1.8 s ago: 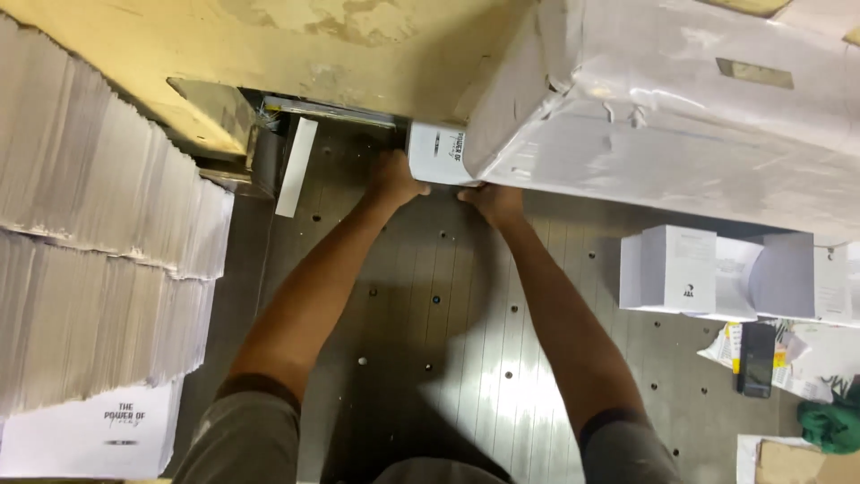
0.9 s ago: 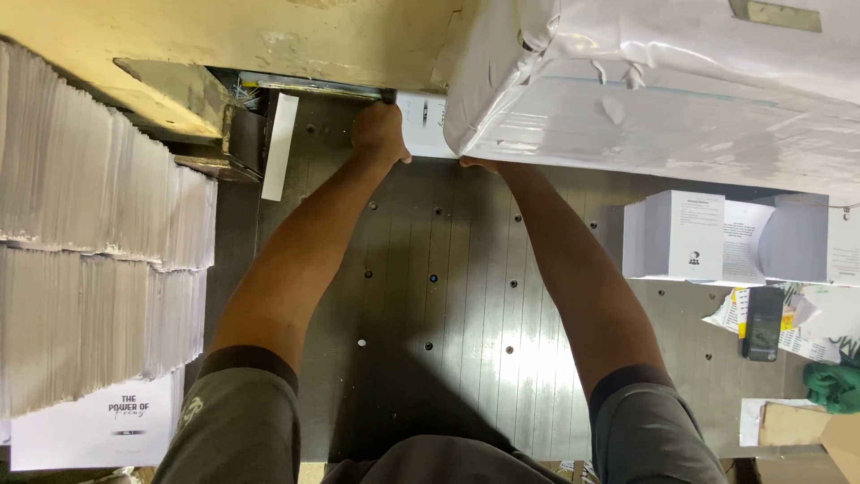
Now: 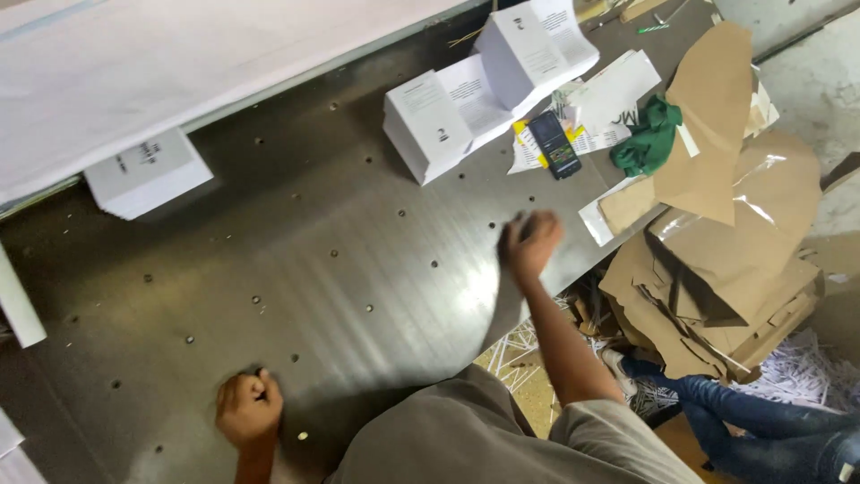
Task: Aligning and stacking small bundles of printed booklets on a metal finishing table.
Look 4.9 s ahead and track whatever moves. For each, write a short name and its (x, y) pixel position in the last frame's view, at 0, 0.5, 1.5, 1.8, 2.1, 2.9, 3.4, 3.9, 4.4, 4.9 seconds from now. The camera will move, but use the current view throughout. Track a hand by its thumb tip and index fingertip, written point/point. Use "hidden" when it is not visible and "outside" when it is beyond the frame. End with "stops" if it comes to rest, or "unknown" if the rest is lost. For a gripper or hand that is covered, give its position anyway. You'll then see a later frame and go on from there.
right hand: (517, 222)/(532, 214) (559, 182)/(578, 169) (558, 177)/(573, 161) (561, 174)/(573, 159) (562, 172)/(570, 162) (555, 158)/(580, 133) (554, 163)/(569, 135) (550, 163)/(569, 126) stops

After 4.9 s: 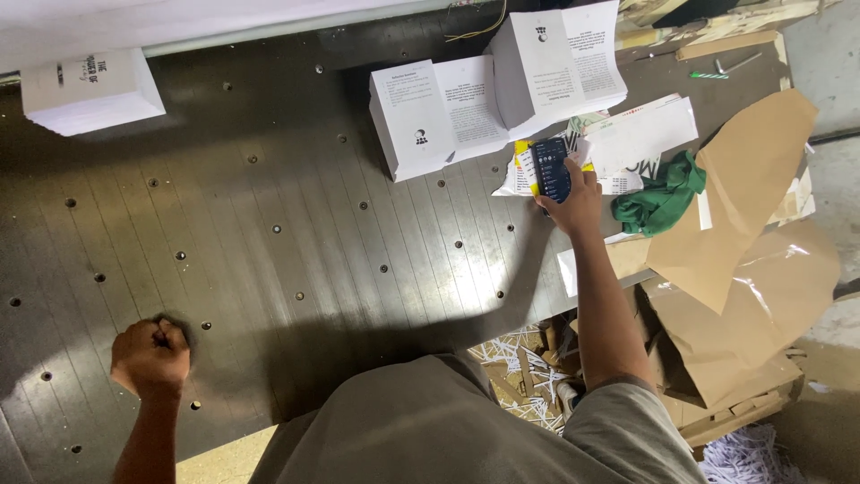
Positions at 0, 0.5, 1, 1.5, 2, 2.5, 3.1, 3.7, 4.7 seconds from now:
white booklet bundle titled The Power of Focus: (90, 89) (90, 89) (90, 89) (90, 89) (90, 89) (90, 89) (90, 89) (90, 89) (64, 237)
black smartphone: (551, 171) (513, 212) (357, 292) stops
left hand: (161, 327)/(164, 345) (174, 352)/(170, 361) (196, 448)/(201, 473) (82, 464)/(140, 462) (85, 467)/(149, 461) (79, 469)/(138, 460) (92, 460)/(154, 464) (126, 222)/(132, 215) (84, 276)/(25, 254)
right hand: (539, 198)/(569, 161) (501, 237)/(545, 201) (367, 309)/(399, 281) (526, 289)/(523, 296) (534, 303)/(532, 303) (533, 303)/(530, 306) (539, 297)/(536, 308) (235, 200)/(232, 199) (153, 226)/(141, 190)

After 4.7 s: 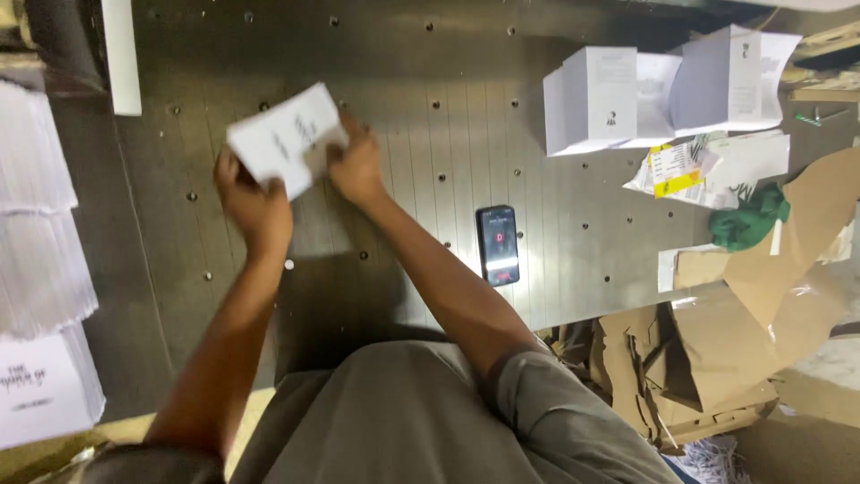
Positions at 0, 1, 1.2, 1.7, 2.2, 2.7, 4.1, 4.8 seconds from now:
white booklet bundle titled The Power of Focus: (288, 138) (353, 395) (370, 377) (391, 333) (392, 318) (424, 331) (688, 87) (669, 93)
left hand: (274, 181)/(233, 147) (341, 399)/(343, 386) (308, 353)/(294, 322) (357, 322)/(349, 275) (350, 304)/(353, 282) (388, 332)/(397, 289) (651, 94)/(629, 87) (661, 80)/(634, 41)
right hand: (337, 146)/(337, 107) (407, 296)/(366, 338) (398, 337)/(385, 318) (404, 320)/(416, 269) (416, 307)/(414, 282) (426, 315)/(426, 292) (679, 127)/(664, 129) (689, 113)/(664, 131)

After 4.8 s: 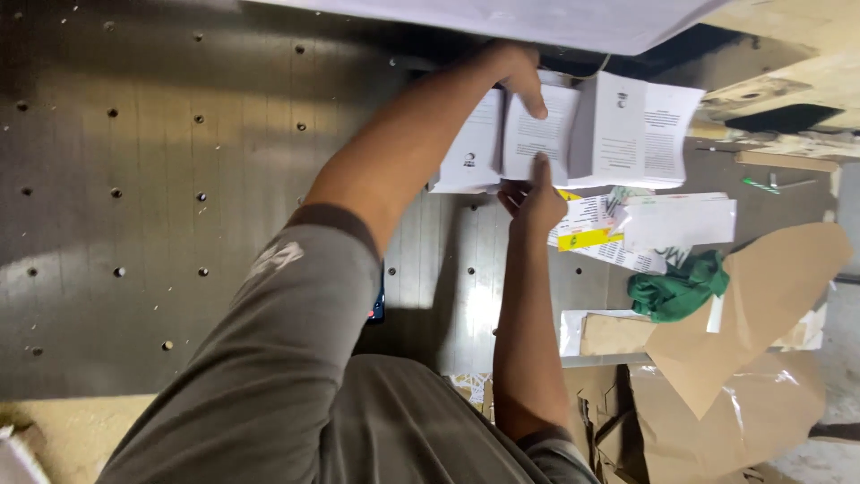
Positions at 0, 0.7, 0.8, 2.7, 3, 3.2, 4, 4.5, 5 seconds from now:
right hand: (542, 155)/(531, 173) (517, 191)/(519, 185) (510, 197)/(517, 193) (510, 196)/(514, 199) (465, 253)/(467, 254) (386, 304)/(398, 274) (367, 155)/(369, 159) (290, 22)/outside (182, 34)/(208, 55)

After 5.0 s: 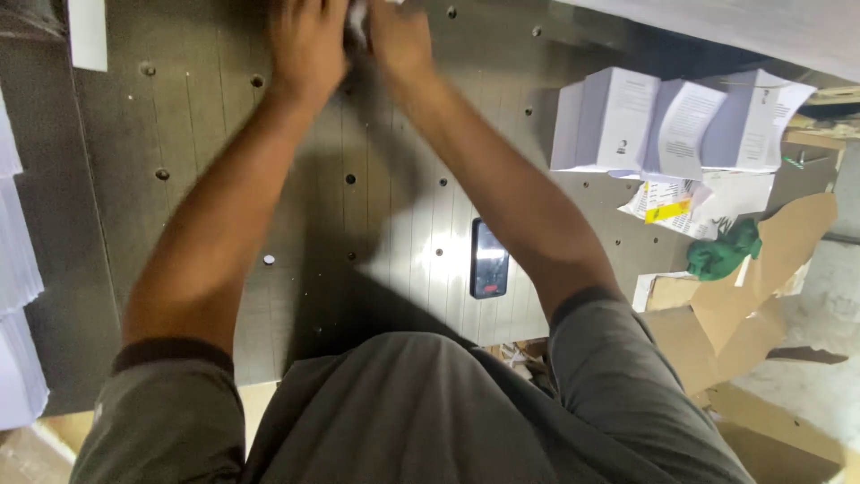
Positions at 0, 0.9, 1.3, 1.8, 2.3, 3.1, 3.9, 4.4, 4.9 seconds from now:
white booklet bundle with black logo: (359, 19) (403, 301) (401, 300) (412, 299) (575, 174) (639, 114) (650, 118) (656, 128) (653, 130)
right hand: (357, 18)/(379, 44) (429, 318)/(439, 281) (434, 317)/(445, 275) (433, 320)/(445, 289) (537, 316)/(537, 305) (549, 320)/(543, 308) (548, 320)/(542, 309) (544, 316)/(539, 306) (533, 309)/(532, 303)

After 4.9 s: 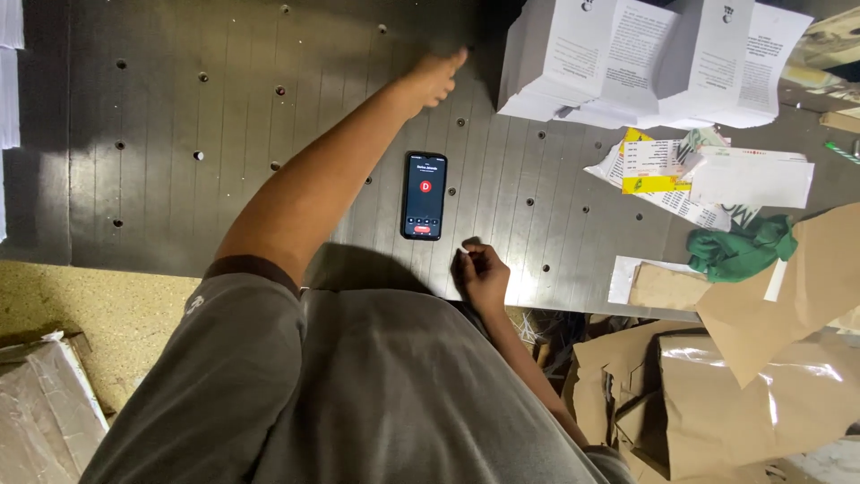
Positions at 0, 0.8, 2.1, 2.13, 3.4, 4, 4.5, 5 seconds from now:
black smartphone: (423, 196) (423, 196) (422, 196) (423, 196) (430, 190) (427, 188) (441, 199) (479, 189)
left hand: (461, 54)/(450, 76) (391, 151)/(400, 150) (391, 156)/(400, 154) (391, 156)/(400, 154) (414, 131)/(410, 141) (414, 126)/(406, 140) (431, 140)/(425, 150) (366, 144)/(365, 156)
right hand: (463, 254)/(465, 249) (423, 248)/(444, 236) (398, 245)/(449, 216) (394, 243)/(449, 213) (425, 225)/(431, 205) (426, 229)/(427, 197) (449, 207)/(441, 196) (476, 194)/(479, 190)

